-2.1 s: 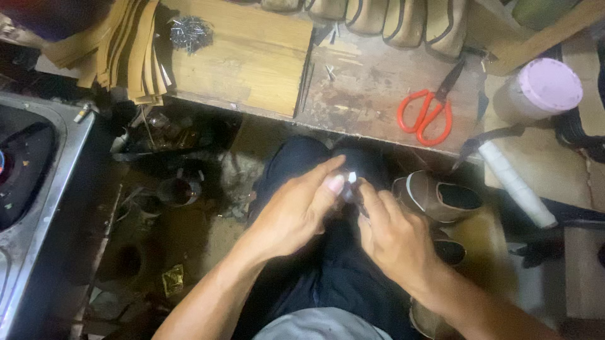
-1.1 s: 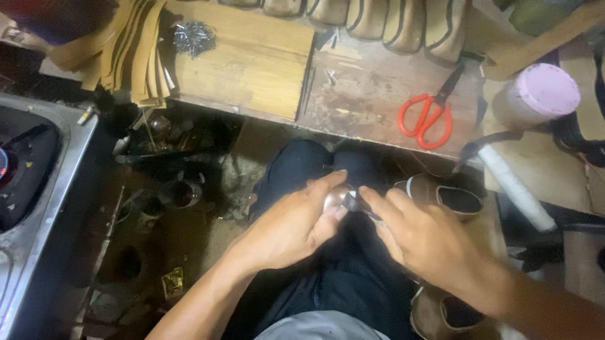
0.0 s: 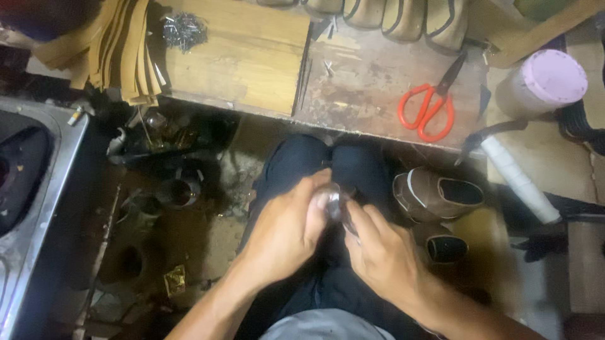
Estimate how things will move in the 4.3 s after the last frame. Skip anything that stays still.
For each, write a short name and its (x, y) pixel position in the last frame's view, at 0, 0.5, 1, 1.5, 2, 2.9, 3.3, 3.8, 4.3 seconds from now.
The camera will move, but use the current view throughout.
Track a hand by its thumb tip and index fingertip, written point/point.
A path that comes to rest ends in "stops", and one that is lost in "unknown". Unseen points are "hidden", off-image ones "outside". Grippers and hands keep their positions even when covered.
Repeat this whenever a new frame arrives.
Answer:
brown leather shoe on a last: (325, 200) (318, 205) (312, 207) (310, 210) (322, 205) (329, 202) (331, 203) (330, 205) (332, 209)
pincers with white-wrapped handles: (346, 217) (332, 229) (346, 220) (318, 227) (346, 251) (341, 229) (336, 227) (333, 241) (335, 253)
left hand: (321, 198)/(325, 176) (310, 204)/(315, 182) (302, 201)/(309, 179) (313, 206)/(313, 180) (312, 211)/(314, 172) (319, 215)/(323, 184) (317, 213)/(323, 182) (315, 217)/(320, 195) (318, 236)/(323, 206)
right hand: (347, 235)/(347, 201) (335, 246)/(333, 212) (333, 229)/(338, 204) (334, 211)/(322, 184) (348, 262)/(326, 254) (341, 241)/(338, 213) (343, 248)/(343, 214) (335, 253)/(338, 220) (336, 264)/(337, 234)

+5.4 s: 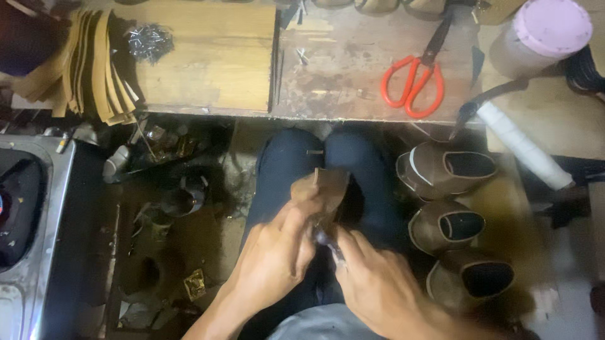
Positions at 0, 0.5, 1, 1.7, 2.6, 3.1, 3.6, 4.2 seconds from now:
brown leather shoe on a last: (321, 200) (318, 203) (318, 201) (312, 199) (314, 201) (299, 248) (319, 216) (328, 211)
pincers with white-wrapped handles: (333, 246) (334, 254) (329, 246) (319, 234) (339, 251) (365, 150) (252, 40) (337, 63)
left hand: (309, 232)/(315, 205) (303, 231)/(309, 204) (304, 222)/(306, 203) (286, 209)/(288, 195) (302, 229)/(302, 209) (289, 227)/(306, 219) (317, 183)/(301, 168) (344, 153)/(345, 153)
right hand: (343, 268)/(336, 228) (331, 267)/(323, 259) (325, 253)/(328, 247) (311, 241)/(323, 243) (350, 271)/(330, 241) (363, 158)/(353, 138) (272, 52)/(261, 39) (413, 97)/(422, 73)

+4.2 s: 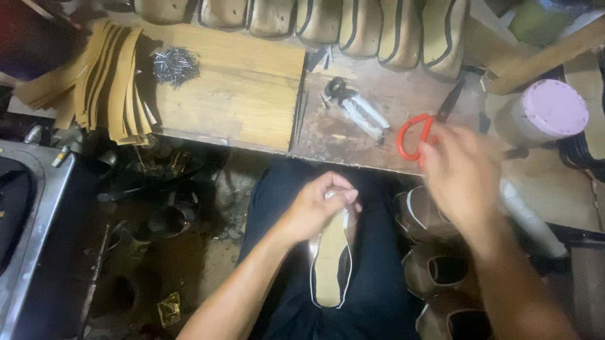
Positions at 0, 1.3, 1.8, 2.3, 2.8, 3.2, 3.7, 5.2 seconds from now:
hammer with white-wrapped handle: (526, 213) (415, 260) (540, 289) (450, 239) (395, 236) (429, 247) (433, 283) (516, 201)
left hand: (352, 194)/(352, 193) (345, 173)/(359, 198) (341, 175)/(356, 199) (334, 168)/(357, 198) (335, 171)/(359, 202) (336, 171)/(358, 203) (332, 166)/(356, 194) (301, 182)/(332, 190)
right hand: (424, 150)/(435, 129) (402, 248)/(400, 236) (512, 268)/(494, 240) (399, 251)/(396, 234) (390, 253)/(389, 240) (412, 254)/(403, 228) (377, 275)/(378, 265) (410, 253)/(418, 229)

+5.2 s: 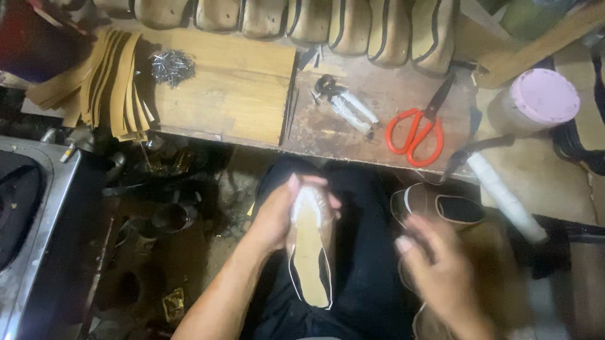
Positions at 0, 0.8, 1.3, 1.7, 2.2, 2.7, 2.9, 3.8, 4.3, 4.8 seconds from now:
brown leather shoe on a last: (312, 246) (337, 255) (332, 236) (323, 267) (338, 277) (358, 282) (356, 277) (358, 274) stops
left hand: (292, 177)/(324, 184) (298, 197)/(325, 179) (277, 182)/(319, 167) (292, 198)/(327, 204) (347, 296)/(351, 217) (374, 293)/(373, 216) (375, 280)/(373, 207) (381, 269)/(375, 205) (379, 276)/(378, 209) (385, 270)/(379, 206)
right hand: (402, 247)/(411, 223) (365, 278)/(360, 257) (357, 289)/(370, 265) outside (350, 267)/(349, 231) (386, 271)/(382, 249) (401, 265)/(381, 235) (399, 258)/(390, 236) (399, 259)/(390, 236) (409, 260)/(396, 236)

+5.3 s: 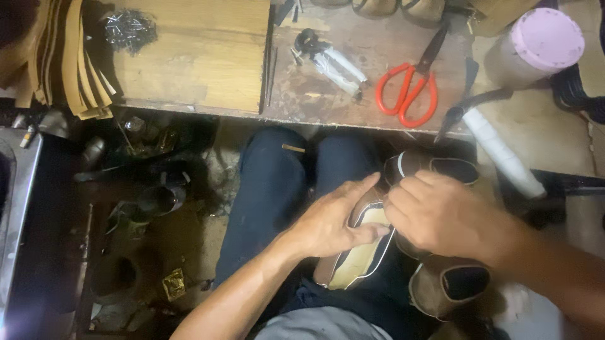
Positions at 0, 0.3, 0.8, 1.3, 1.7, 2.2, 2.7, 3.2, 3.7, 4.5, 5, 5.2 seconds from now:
brown leather shoe on a last: (357, 242) (356, 239) (358, 242) (356, 243) (340, 229) (329, 230) (320, 225) (337, 230) (320, 223) (320, 219) (338, 227) (351, 226)
pincers with white-wrapped handles: (331, 60) (331, 60) (331, 60) (331, 60) (331, 60) (323, 62) (431, 60) (378, 236) (367, 199) (278, 98) (385, 228) (413, 236)
left hand: (383, 237)/(372, 173) (377, 235)/(370, 170) (383, 237)/(377, 176) (378, 240)/(375, 174) (355, 216)/(345, 157) (347, 218)/(330, 164) (332, 207)/(308, 158) (346, 225)/(332, 167) (332, 199)/(306, 156) (328, 197)/(306, 155) (343, 225)/(330, 162) (355, 241)/(346, 177)
right hand: (401, 223)/(395, 210) (393, 210)/(392, 200) (404, 227)/(391, 209) (397, 221)/(391, 205) (395, 188)/(391, 174) (331, 91)/(343, 71) (450, 120)/(472, 71) (386, 247)/(370, 241) (367, 212)/(368, 193) (299, 113)/(312, 124) (393, 241)/(376, 236) (424, 247)/(412, 248)

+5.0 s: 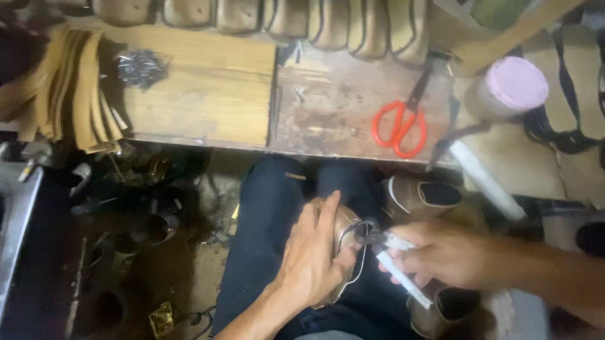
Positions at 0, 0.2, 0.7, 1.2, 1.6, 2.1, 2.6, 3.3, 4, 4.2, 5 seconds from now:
brown leather shoe on a last: (342, 253) (355, 252) (363, 255) (339, 240) (332, 244) (346, 242) (338, 238) (336, 249) (340, 245) (332, 245) (349, 251)
pincers with white-wrapped handles: (391, 254) (416, 261) (437, 262) (374, 240) (365, 238) (385, 253) (373, 239) (375, 264) (371, 267) (367, 266) (406, 278)
left hand: (347, 250)/(332, 190) (359, 267)/(348, 204) (373, 281)/(366, 214) (347, 240)/(330, 190) (343, 235)/(325, 187) (351, 249)/(340, 195) (345, 238)/(332, 189) (341, 239)/(329, 200) (345, 242)/(334, 202) (333, 238)/(327, 201) (350, 271)/(349, 214)
right hand: (396, 265)/(378, 260) (425, 270)/(413, 271) (436, 269)/(448, 268) (364, 249)/(364, 242) (358, 247)/(356, 249) (391, 259)/(377, 249) (368, 250)/(362, 248) (379, 266)/(360, 253) (365, 269)/(359, 254) (360, 273)/(348, 262) (396, 279)/(389, 283)

